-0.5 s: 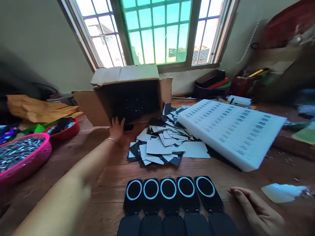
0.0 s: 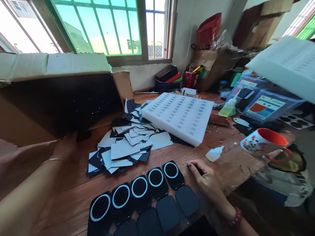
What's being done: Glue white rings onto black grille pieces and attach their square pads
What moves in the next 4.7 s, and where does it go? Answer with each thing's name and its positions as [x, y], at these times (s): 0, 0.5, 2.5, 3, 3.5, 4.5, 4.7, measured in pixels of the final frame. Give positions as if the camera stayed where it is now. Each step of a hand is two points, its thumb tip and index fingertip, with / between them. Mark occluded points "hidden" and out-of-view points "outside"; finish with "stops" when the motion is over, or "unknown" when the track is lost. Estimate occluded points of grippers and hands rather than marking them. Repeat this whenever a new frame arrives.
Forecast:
right hand: [191, 163]/[188, 166] [185, 160]/[182, 162] outside outside outside outside outside

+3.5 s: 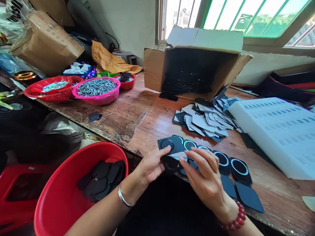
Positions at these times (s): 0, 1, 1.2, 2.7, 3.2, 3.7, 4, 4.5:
black adhesive cover with embossed circle: [170, 146] [148, 185] [145, 182] hidden [187, 204] [149, 181] [153, 179] [157, 176]
black adhesive cover with embossed circle: [171, 164] [182, 158] [199, 156] outside outside [186, 162] [191, 154] [204, 151]
white backing paper: [177, 156] [181, 171] [185, 170] outside hidden hidden hidden hidden
black grille piece with white ring and hinged pad: [178, 140] [178, 140] [178, 140] [178, 140] [178, 140] [178, 140] [178, 140] [169, 147]
left hand: [173, 145]/[176, 147] [184, 160]/[181, 163] [182, 162]/[180, 160] unknown
right hand: [188, 167]/[178, 162] [181, 155]/[178, 155] [201, 151]/[199, 155] outside outside [206, 174]/[202, 168] [200, 156]/[199, 161] [210, 154]/[210, 158]

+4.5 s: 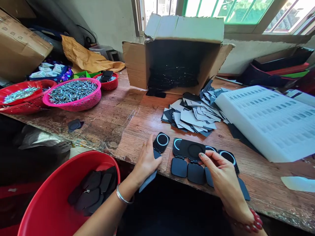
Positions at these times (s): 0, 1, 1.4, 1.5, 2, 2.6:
black adhesive cover with embossed circle: [148, 182] [145, 190] [144, 191] [144, 191] [144, 190] [145, 193]
black adhesive cover with embossed circle: [192, 150] [196, 181] [195, 181] [195, 182] [193, 181] [191, 178]
black grille piece with white ring and hinged pad: [159, 148] [173, 192] [173, 193] [173, 193] [172, 192] [172, 190]
left hand: [160, 156]/[154, 134] [184, 186]/[189, 178] [185, 188]/[189, 182] [186, 188]/[189, 182] [187, 182]/[189, 179] [186, 181]/[185, 176]
right hand: [198, 153]/[199, 156] [203, 178]/[208, 185] [200, 177]/[206, 186] [200, 178]/[205, 185] [198, 175]/[205, 185] [196, 175]/[204, 185]

